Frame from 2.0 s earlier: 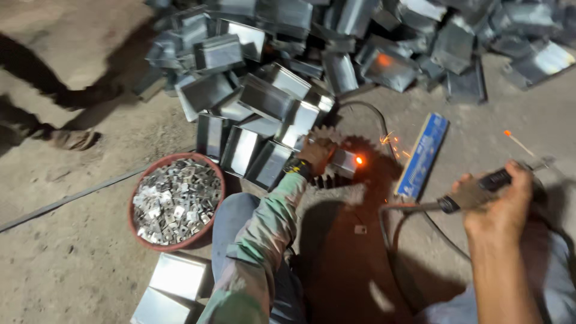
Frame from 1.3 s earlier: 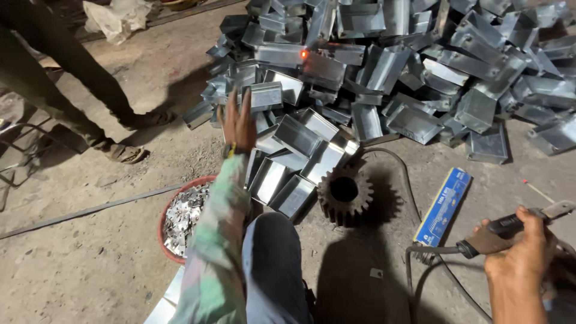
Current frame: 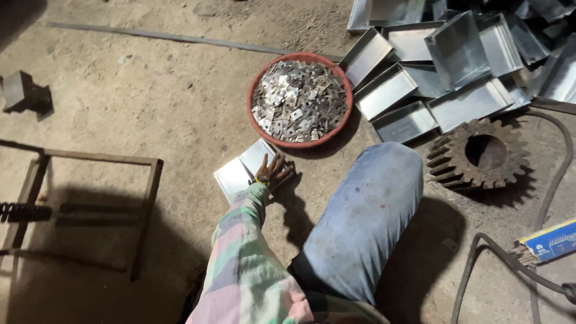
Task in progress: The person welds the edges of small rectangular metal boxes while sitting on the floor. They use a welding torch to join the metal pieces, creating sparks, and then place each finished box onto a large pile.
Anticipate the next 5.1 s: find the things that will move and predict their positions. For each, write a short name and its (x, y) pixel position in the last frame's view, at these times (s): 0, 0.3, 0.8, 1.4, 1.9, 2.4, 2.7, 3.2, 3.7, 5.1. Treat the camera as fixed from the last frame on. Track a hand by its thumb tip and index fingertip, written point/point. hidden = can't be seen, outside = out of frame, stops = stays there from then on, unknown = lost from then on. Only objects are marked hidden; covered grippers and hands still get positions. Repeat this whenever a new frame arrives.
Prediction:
welding electrode holder: hidden outside outside (570, 266) (525, 229) (521, 226) (524, 229) (532, 227) (531, 226) (534, 236)
rectangular sheet metal box: (259, 160) (268, 171) (438, 106) (497, 177) (519, 158) (519, 158) (519, 158) (519, 158) (519, 158) (503, 145)
left hand: (280, 181)/(289, 159) (283, 187)/(291, 158) (414, 138)/(441, 81) (489, 182)/(492, 167) (475, 87)/(473, 78) (455, 63)/(451, 61) (456, 62)/(451, 60) (458, 61)/(456, 60) (463, 62)/(460, 60) (489, 137)/(482, 130)
right hand: outside outside outside (565, 247)/outside (500, 221)/(540, 229) (497, 220)/(535, 226) (500, 220)/(539, 224) (506, 219)/(549, 226) (502, 217)/(546, 224) (510, 222)/(554, 242)

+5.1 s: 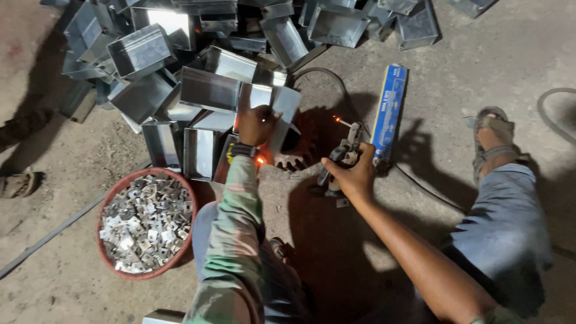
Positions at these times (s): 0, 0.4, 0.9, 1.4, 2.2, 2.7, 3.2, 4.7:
rectangular sheet metal box: (275, 121) (292, 130) (292, 131) (292, 131) (292, 131) (289, 132) (296, 150) (284, 119)
left hand: (277, 115)/(271, 114) (299, 124)/(296, 122) (260, 99)/(255, 93) (240, 99)/(234, 93) (283, 113)/(274, 97) (298, 152)/(295, 146) (279, 139)/(278, 131) (213, 101)/(197, 95)
right hand: (325, 161)/(353, 147) (319, 165)/(349, 148) (315, 164)/(346, 145) (314, 166)/(341, 148) (326, 158)/(354, 144) (329, 157)/(358, 144) (328, 159)/(354, 144) (324, 162)/(341, 138)

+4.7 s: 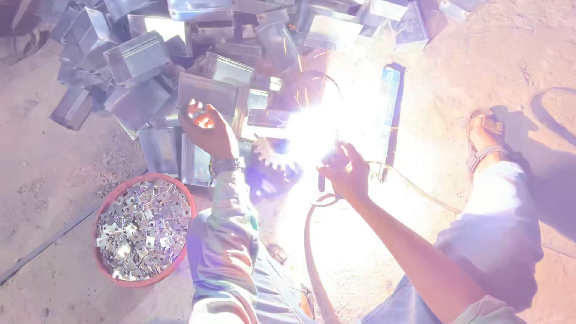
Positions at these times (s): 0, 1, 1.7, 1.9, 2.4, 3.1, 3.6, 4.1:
welding electrode holder: (333, 158) (330, 152) (333, 163) (338, 152) (337, 154) (328, 164) (326, 167) (326, 169)
rectangular sheet metal box: (277, 124) (277, 124) (277, 124) (284, 125) (274, 128) (288, 142) stops
left hand: (209, 107)/(193, 101) (233, 113)/(222, 111) (241, 114)/(226, 116) (266, 123)/(251, 130) (263, 118)/(259, 112) (295, 126)/(291, 122) (248, 96)/(245, 95) (245, 98)/(243, 96)
right hand: (320, 166)/(336, 142) (317, 163)/(333, 142) (317, 161)/(333, 145) (324, 156)/(347, 143) (322, 163)/(349, 151) (314, 175)/(340, 157) (312, 176)/(338, 159) (311, 177)/(335, 162)

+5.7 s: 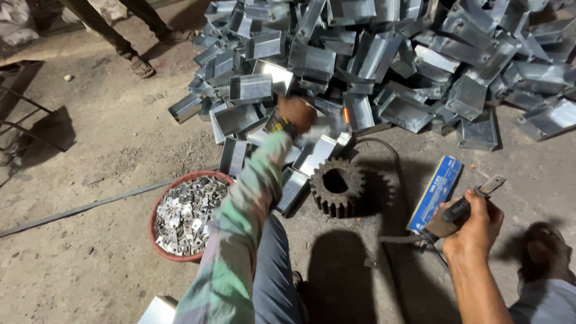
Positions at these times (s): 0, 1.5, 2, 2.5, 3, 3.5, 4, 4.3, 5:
welding electrode holder: (459, 212) hidden (432, 216) (407, 207) (387, 197) (386, 194) (384, 198) (382, 202) (385, 199)
rectangular sheet metal box: (159, 311) (162, 269) (343, 168) (344, 173) (345, 166) (340, 165) stops
left hand: (306, 119)/(307, 113) (181, 263)/(160, 276) (324, 179)/(338, 155) (330, 177)/(336, 160) (327, 160)/(331, 136) (269, 133)/(262, 130) (269, 135)/(262, 132) (271, 136)/(262, 133) (289, 141)/(280, 136)

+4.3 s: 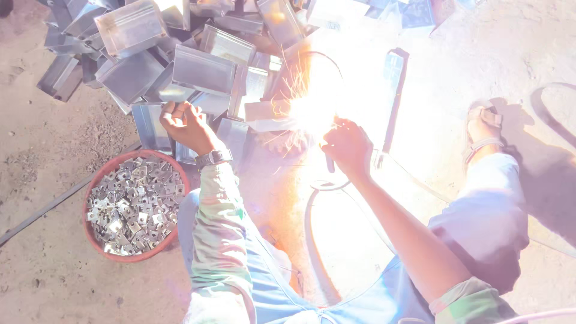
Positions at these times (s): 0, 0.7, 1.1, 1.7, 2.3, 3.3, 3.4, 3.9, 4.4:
welding electrode holder: (333, 140) (336, 135) (344, 124) (336, 131) (327, 134) (327, 136) (329, 137) (325, 136) (343, 131)
rectangular sheet metal box: (275, 115) (275, 115) (280, 112) (272, 105) (281, 115) (281, 115) (281, 115) (281, 115) (287, 116)
left hand: (186, 103)/(174, 103) (212, 102)/(199, 99) (253, 112)/(250, 123) (271, 92)/(268, 90) (235, 87)/(234, 82) (190, 86)/(192, 86) (191, 86)/(191, 85) (200, 84)/(200, 84) (279, 126)/(280, 100)
right hand: (322, 143)/(334, 122) (322, 144)/(336, 123) (330, 130)/(348, 113) (321, 136)/(344, 126) (311, 144)/(337, 126) (312, 144)/(334, 129) (312, 144)/(334, 127) (314, 146)/(339, 128) (328, 134)/(350, 123)

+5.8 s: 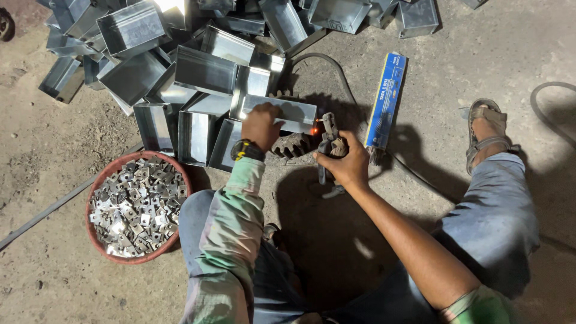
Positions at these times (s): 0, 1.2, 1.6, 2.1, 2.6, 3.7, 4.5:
rectangular sheet metal box: (281, 114) (272, 115) (278, 116) (284, 121) (289, 126) (282, 125) (282, 125)
left hand: (278, 116)/(276, 109) (223, 90)/(218, 89) (261, 111)/(254, 110) (290, 110)/(288, 108) (277, 99)/(276, 92) (231, 73)/(232, 75) (229, 75)/(228, 75)

